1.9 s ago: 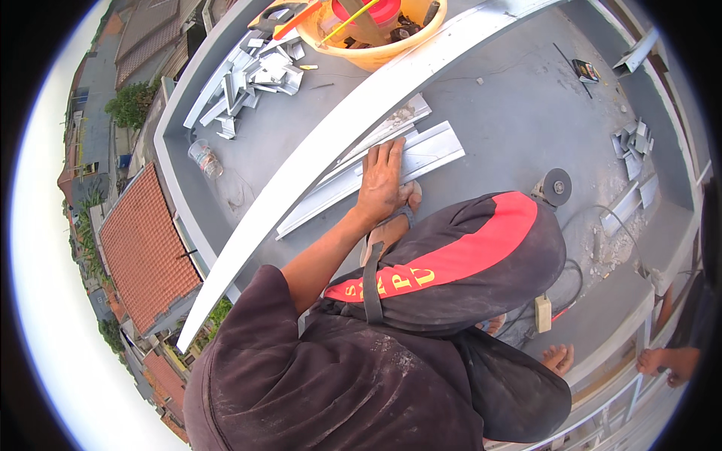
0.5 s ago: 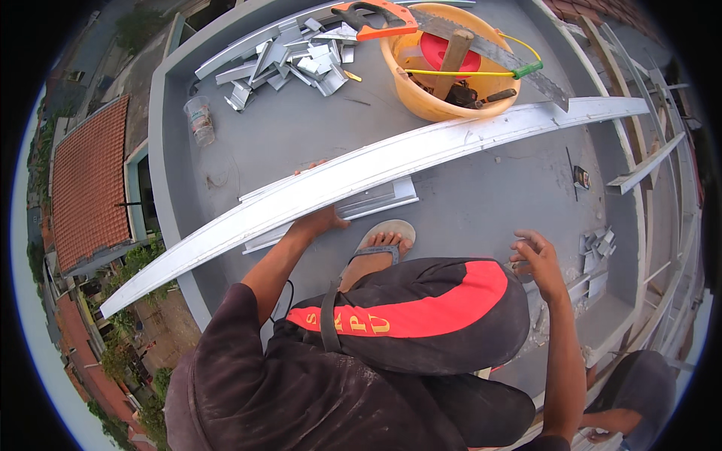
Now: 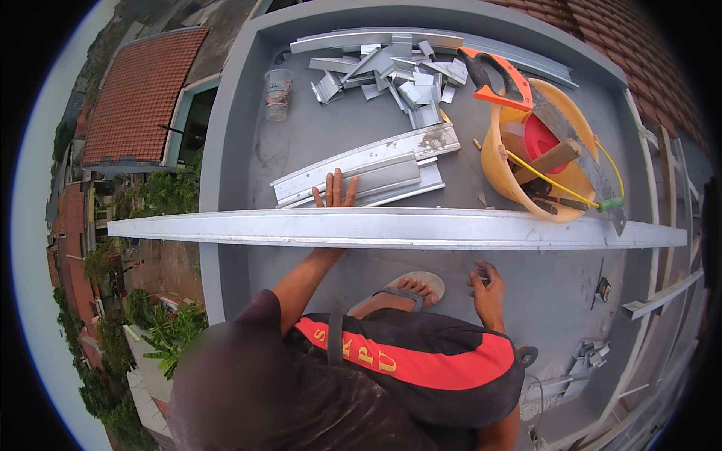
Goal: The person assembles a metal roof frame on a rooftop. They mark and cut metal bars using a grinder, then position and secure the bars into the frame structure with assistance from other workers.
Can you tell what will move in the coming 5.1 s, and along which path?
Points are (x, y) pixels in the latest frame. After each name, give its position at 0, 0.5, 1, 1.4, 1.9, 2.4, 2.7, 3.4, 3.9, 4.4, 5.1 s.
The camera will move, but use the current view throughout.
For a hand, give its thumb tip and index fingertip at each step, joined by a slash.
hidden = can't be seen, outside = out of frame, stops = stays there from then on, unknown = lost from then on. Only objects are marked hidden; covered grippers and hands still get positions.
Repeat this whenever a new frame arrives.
stack of short metal channels: (367, 175) (371, 141) (415, 150) stops
red and white pencil: (459, 428) (459, 428) (459, 428) (459, 428) (459, 428) (459, 428) (459, 425) (508, 419) (526, 398) (547, 216) hidden
left hand: (369, 207)/(357, 177) (355, 171)/(350, 145) (401, 254)/(391, 228) (495, 397)/(533, 336) (489, 429)/(524, 394) outside/(437, 449) outside/(417, 450) outside/(442, 447) outside outside outside/(437, 450)
right hand: (473, 274)/(477, 262) (497, 337)/(507, 320) (508, 446)/(524, 439) outside outside (442, 444)/(441, 442) (460, 416)/(460, 422) (509, 414)/(512, 415) (528, 391)/(523, 394) (565, 193)/(548, 189) (486, 397)/(484, 399)

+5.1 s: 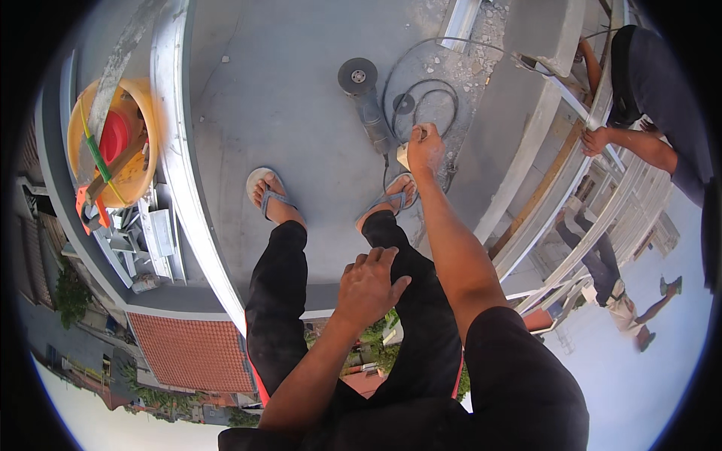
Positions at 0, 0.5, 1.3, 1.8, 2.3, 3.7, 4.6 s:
left hand: (406, 280)/(394, 250) (380, 242)/(358, 221) unknown
right hand: (406, 125)/(413, 124) (364, 145)/(384, 135) outside unknown

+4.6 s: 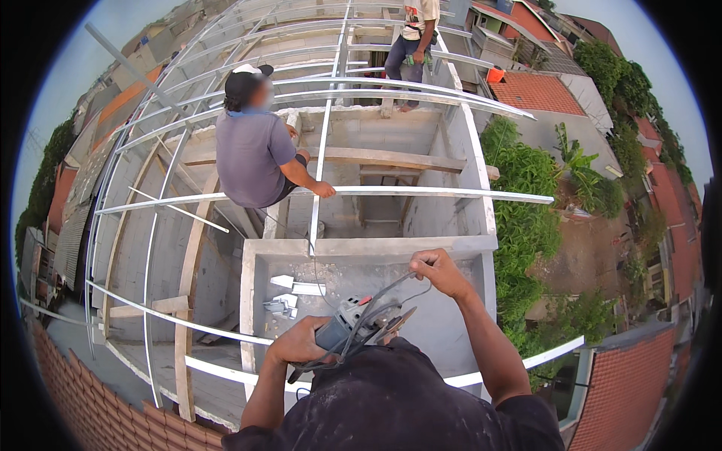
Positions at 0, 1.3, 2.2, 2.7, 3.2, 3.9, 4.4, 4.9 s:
corded angle grinder: (347, 324) (257, 315) (252, 278) (246, 283) (269, 296) (248, 272) (299, 258) (342, 283)
left hand: (335, 356)/(341, 334) (245, 340)/(253, 320) (255, 309)/(263, 298) (243, 311)/(261, 303) (262, 321)/(271, 313) (265, 289)/(270, 287) (307, 288)/(291, 273) (345, 299)/(354, 286)
right hand: (406, 269)/(410, 279) (301, 268)/(312, 268) (338, 256)/(334, 265) (304, 258)/(310, 252) (274, 167)/(284, 159) (263, 316)/(274, 318) (306, 312)/(308, 299) (359, 315)/(358, 301)

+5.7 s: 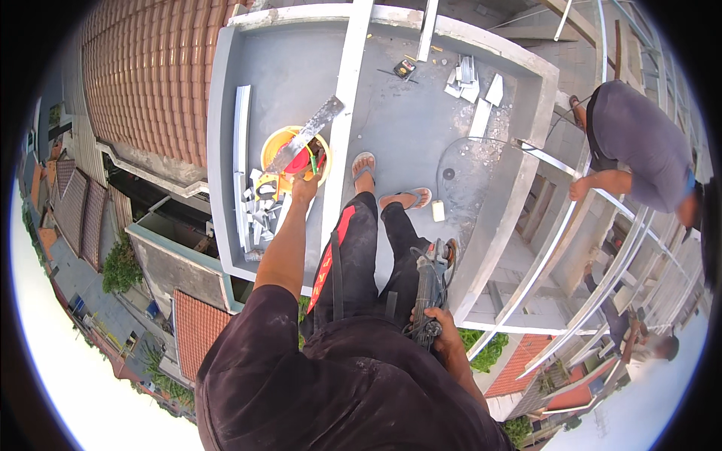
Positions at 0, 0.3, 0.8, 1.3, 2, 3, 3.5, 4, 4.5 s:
corded angle grinder: (431, 288) (429, 289) (425, 286) (424, 279) (429, 288) (416, 324) (395, 307) (407, 308) (413, 307)
orange tool bucket: (296, 158) (296, 158) (293, 162) (278, 169) (333, 165) (449, 150) (446, 127) (455, 129) (453, 128)
hand saw with orange handle: (296, 147) (296, 147) (297, 142) (284, 153) (347, 159) (451, 150) (446, 125) (455, 126) (452, 124)
left hand: (319, 175)/(306, 174) (318, 155)/(308, 163) (269, 166)/(269, 176) (251, 174)/(258, 184) (321, 170)/(309, 186) (454, 164)/(436, 160) (449, 138)/(433, 137) (454, 134)/(442, 123) (402, 152)/(389, 135)
right hand: (430, 311)/(420, 307) (428, 310)/(417, 307) (426, 306)/(415, 305) (420, 298)/(409, 297) (424, 301)/(411, 293) (408, 333)/(401, 332) (382, 322)/(375, 320) (396, 324)/(391, 321) (405, 323)/(399, 319)

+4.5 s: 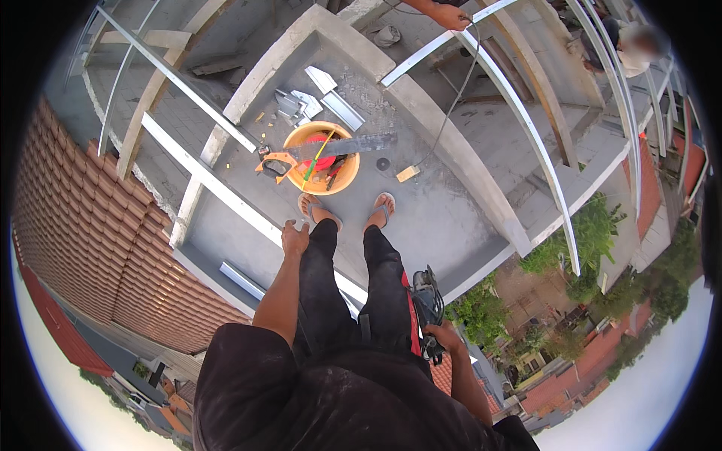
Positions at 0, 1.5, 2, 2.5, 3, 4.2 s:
corded angle grinder: (428, 310) (358, 249) (403, 234) (386, 258) (385, 265) (342, 187)
hand saw with orange handle: (325, 149) (325, 149) (322, 152) (332, 161) (343, 156) (343, 155)
left hand: (307, 223)/(292, 221) (274, 207)/(271, 209) (326, 174)/(303, 169) (348, 185)/(339, 178) (334, 172)/(327, 165) (318, 154)/(315, 167)
right hand: (426, 330)/(426, 327) (364, 264)/(364, 272) (409, 248)/(399, 256) (392, 275)/(378, 281) (392, 281)/(378, 287) (338, 197)/(332, 204)

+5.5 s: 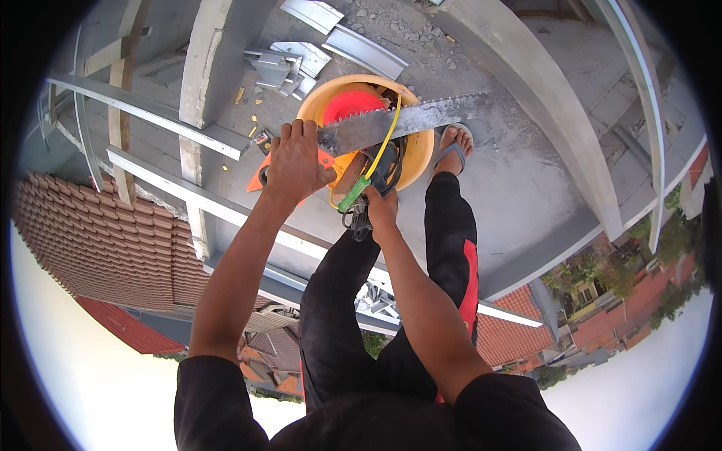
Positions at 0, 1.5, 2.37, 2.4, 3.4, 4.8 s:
corded angle grinder: (379, 175) (397, 146) (413, 199) (414, 200) (400, 184) (387, 278)
orange tool bucket: (363, 135) (363, 135) (386, 167) (386, 166) (371, 174) (368, 275)
hand saw with orange handle: (370, 129) (453, 217) (521, 198) (523, 194) (511, 145) hidden
left hand: (319, 166)/(312, 134) (367, 172)/(356, 162) (430, 233)/(416, 236) (429, 234)/(415, 238) (401, 229)/(389, 214) (535, 301)/(536, 286)
right hand: (364, 187)/(379, 186) (469, 231)/(486, 234) (526, 213)/(530, 212) (526, 208)/(529, 207) (516, 169)/(520, 162) (544, 300)/(530, 260)

